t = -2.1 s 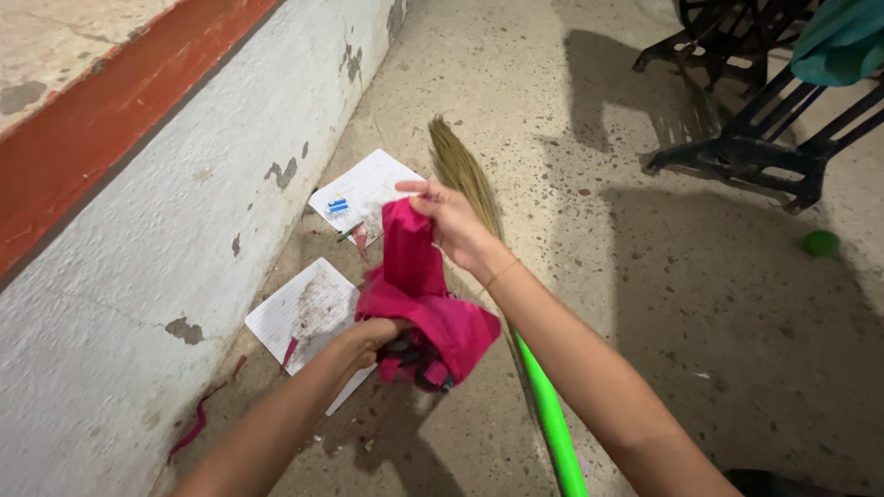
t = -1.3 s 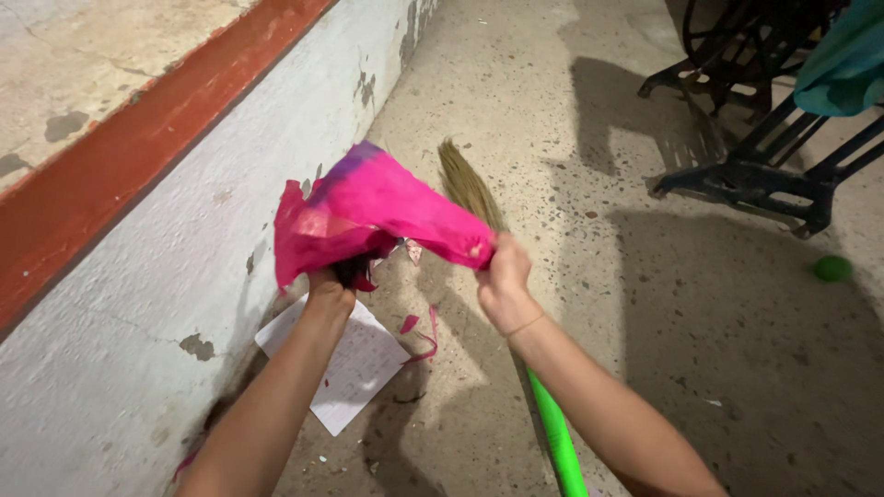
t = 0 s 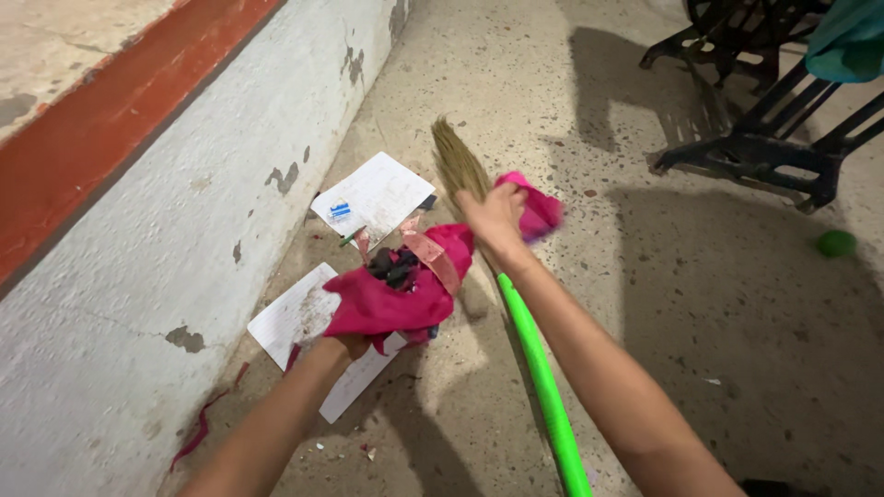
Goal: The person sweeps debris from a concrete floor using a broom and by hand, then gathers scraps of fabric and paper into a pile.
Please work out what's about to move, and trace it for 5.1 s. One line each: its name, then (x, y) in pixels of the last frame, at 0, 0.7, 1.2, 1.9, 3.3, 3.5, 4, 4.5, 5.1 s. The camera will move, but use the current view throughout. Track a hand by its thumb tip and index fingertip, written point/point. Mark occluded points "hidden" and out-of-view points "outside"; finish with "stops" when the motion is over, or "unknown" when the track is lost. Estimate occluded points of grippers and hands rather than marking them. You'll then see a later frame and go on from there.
bundle of pink and dark fabric scraps: (398, 287) (369, 266) (358, 253) (383, 269) (378, 293) (386, 298) (411, 309) (392, 279) (375, 250)
left hand: (379, 286)/(384, 281) (369, 262)/(351, 238) (320, 235)/(344, 224) (357, 247)/(376, 242) (392, 304)/(377, 295) (398, 313)/(373, 306) (408, 312)/(390, 283) (369, 252)/(376, 254) (361, 242)/(379, 250)
right hand: (459, 192)/(509, 182) (444, 235)/(452, 255) (428, 249)/(424, 223) (399, 238)/(376, 250) (404, 294)/(404, 283) (417, 289)/(418, 287) (393, 254)/(386, 251) (450, 230)/(451, 247) (423, 221)/(402, 230)

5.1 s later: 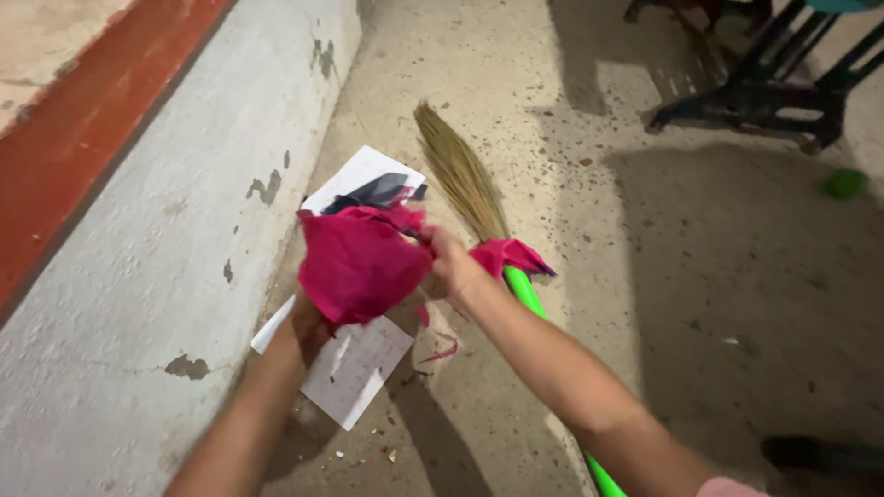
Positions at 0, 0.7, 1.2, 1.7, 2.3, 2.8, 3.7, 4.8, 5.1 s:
bundle of pink and dark fabric scraps: (362, 255) (408, 247) (391, 236) (411, 261) (394, 230) (385, 210) (390, 252) (440, 297) (424, 310)
left hand: (346, 250)/(366, 255) (347, 247)/(357, 247) (344, 225)/(371, 219) (388, 249)/(393, 234) (366, 231)/(341, 227) (376, 210)/(344, 202) (306, 229)/(307, 227) (436, 288)/(431, 285) (432, 306)/(445, 288)
right hand: (408, 218)/(388, 230) (388, 189)/(385, 193) (418, 212)/(404, 222) (433, 158)/(432, 182) (431, 205)/(413, 223) (399, 200)/(386, 219) (409, 224)/(381, 242) (432, 299)/(429, 300) (424, 301)/(412, 294)

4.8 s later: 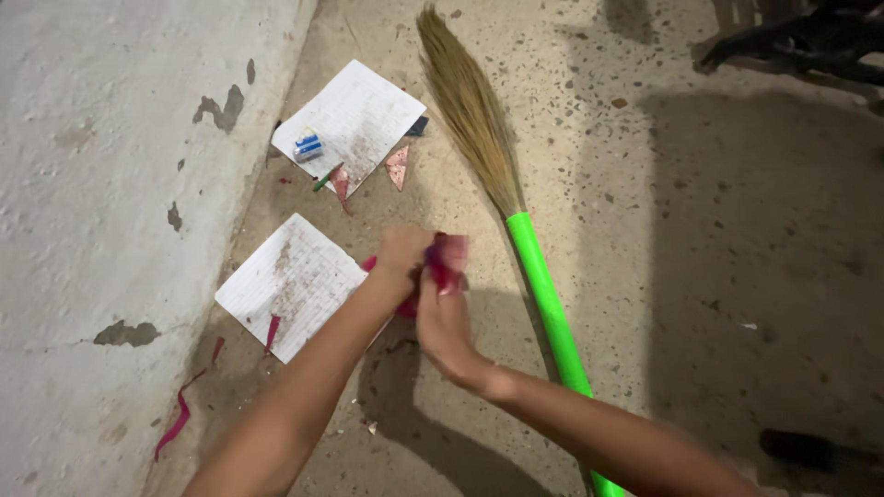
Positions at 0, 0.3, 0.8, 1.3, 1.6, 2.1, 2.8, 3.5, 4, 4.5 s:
bundle of pink and dark fabric scraps: (434, 265) (413, 284) (413, 283) (407, 212) (405, 214) (402, 217) (394, 226) (391, 229) (394, 226) (398, 223)
left hand: (429, 249)/(423, 246) (423, 278)/(440, 256) (409, 297)/(411, 285) (395, 238)/(401, 215) (406, 231)/(396, 222) (397, 227)/(396, 204) (396, 214)/(401, 227) (389, 210)/(374, 213) (385, 210)/(371, 223) (385, 209)/(377, 212)
right hand: (424, 275)/(420, 272) (414, 276)/(399, 266) (397, 250)/(395, 252) (409, 213)/(419, 211) (408, 205)/(412, 201) (403, 211)/(404, 201) (398, 248)/(414, 223) (415, 229)/(417, 220) (430, 209)/(424, 213) (404, 229)/(415, 222)

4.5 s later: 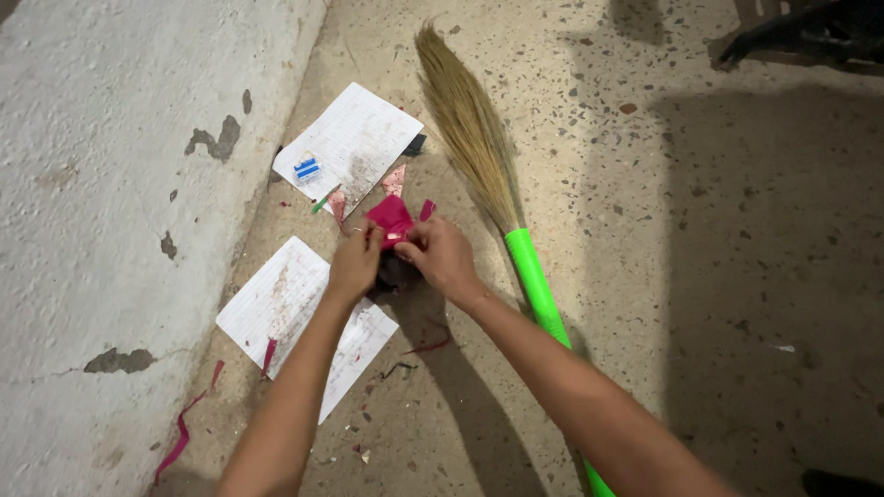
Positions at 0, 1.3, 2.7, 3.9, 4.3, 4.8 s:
bundle of pink and dark fabric scraps: (394, 242) (416, 275) (451, 247) (512, 187) (648, 197) (648, 197)
left hand: (381, 228)/(375, 230) (418, 287)/(412, 298) (431, 267)/(427, 295) (454, 242)/(459, 226) (268, 319)/(270, 292) (267, 335)/(239, 294)
right hand: (396, 248)/(408, 241) (415, 248)/(423, 244) (498, 140)/(492, 137) (569, 145)/(569, 138) (501, 199)/(507, 186) (352, 299)/(360, 280)

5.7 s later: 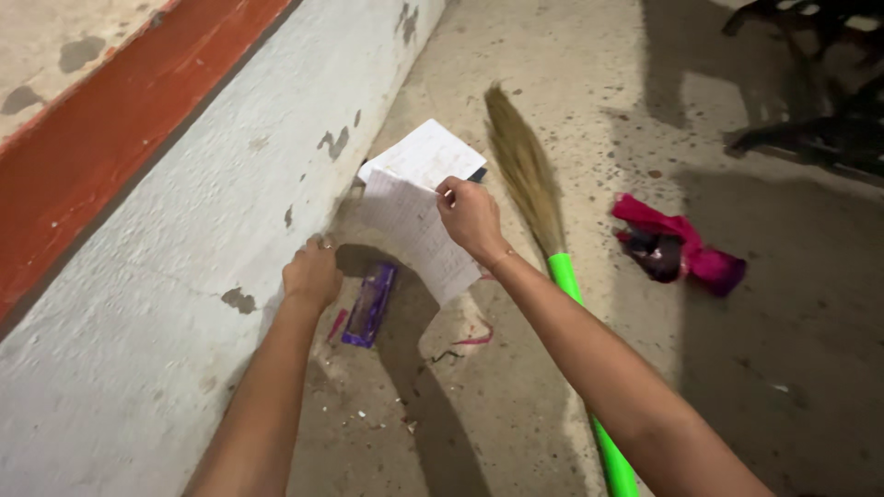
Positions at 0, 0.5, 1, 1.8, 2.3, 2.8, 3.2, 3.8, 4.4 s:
white sheet of paper: (418, 235) (545, 163) (645, 173) (648, 197) stops
white sheet of paper: (428, 153) (428, 153) (428, 153) (428, 153) (425, 158) (421, 166) (423, 158) (442, 126) (413, 167)
left hand: (336, 273)/(328, 244) (399, 236)/(414, 204) (500, 256)/(497, 226) (416, 229)/(405, 202) (427, 221)/(416, 197) (431, 231)/(419, 204) (431, 228)/(419, 206) (399, 161)/(359, 124) (385, 177)/(373, 173)
right hand: (440, 196)/(440, 192) (582, 196)/(576, 190) (647, 221)/(652, 219) (478, 212)/(479, 207) (467, 162)/(479, 145) (461, 165)/(484, 157) (454, 149)/(464, 143) (468, 124)/(471, 124) (500, 182)/(536, 177)

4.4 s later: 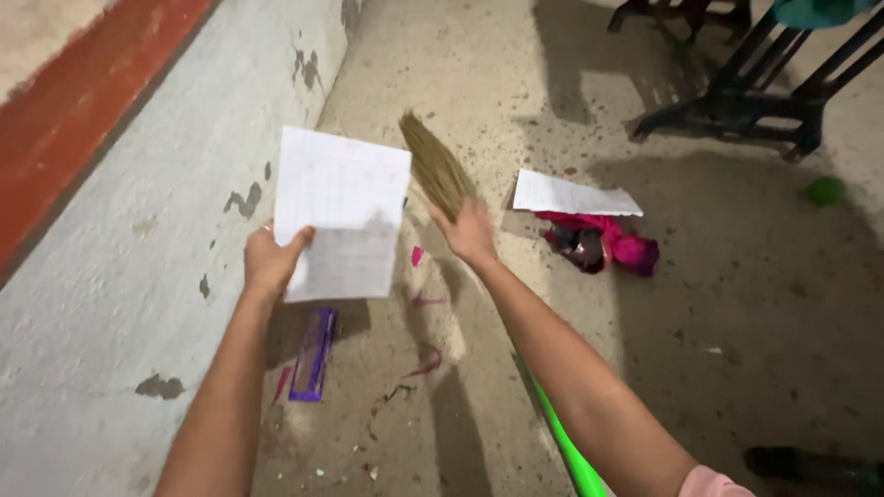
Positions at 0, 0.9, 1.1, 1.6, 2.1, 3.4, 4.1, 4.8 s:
white sheet of paper: (341, 214) (251, 159) (231, 158) (294, 224) (321, 238) (302, 196) (270, 187) (256, 181)
grass broom with green handle: (495, 283) (556, 182) (565, 192) (482, 342) (536, 319) (578, 273) (564, 288) (461, 344)
left hand: (312, 232)/(300, 229) (181, 165)/(163, 165) (184, 186)/(158, 182) (266, 245)/(245, 231) (294, 251)/(280, 240) (264, 236)/(257, 235) (216, 228)/(210, 231) (209, 228)/(201, 232)
right hand: (432, 212)/(467, 199) (458, 190)/(473, 166) (464, 243)/(466, 219) (408, 394)/(414, 369) (474, 400)/(470, 366) (499, 342)/(471, 309) (446, 291)/(473, 270) (387, 329)/(418, 326)

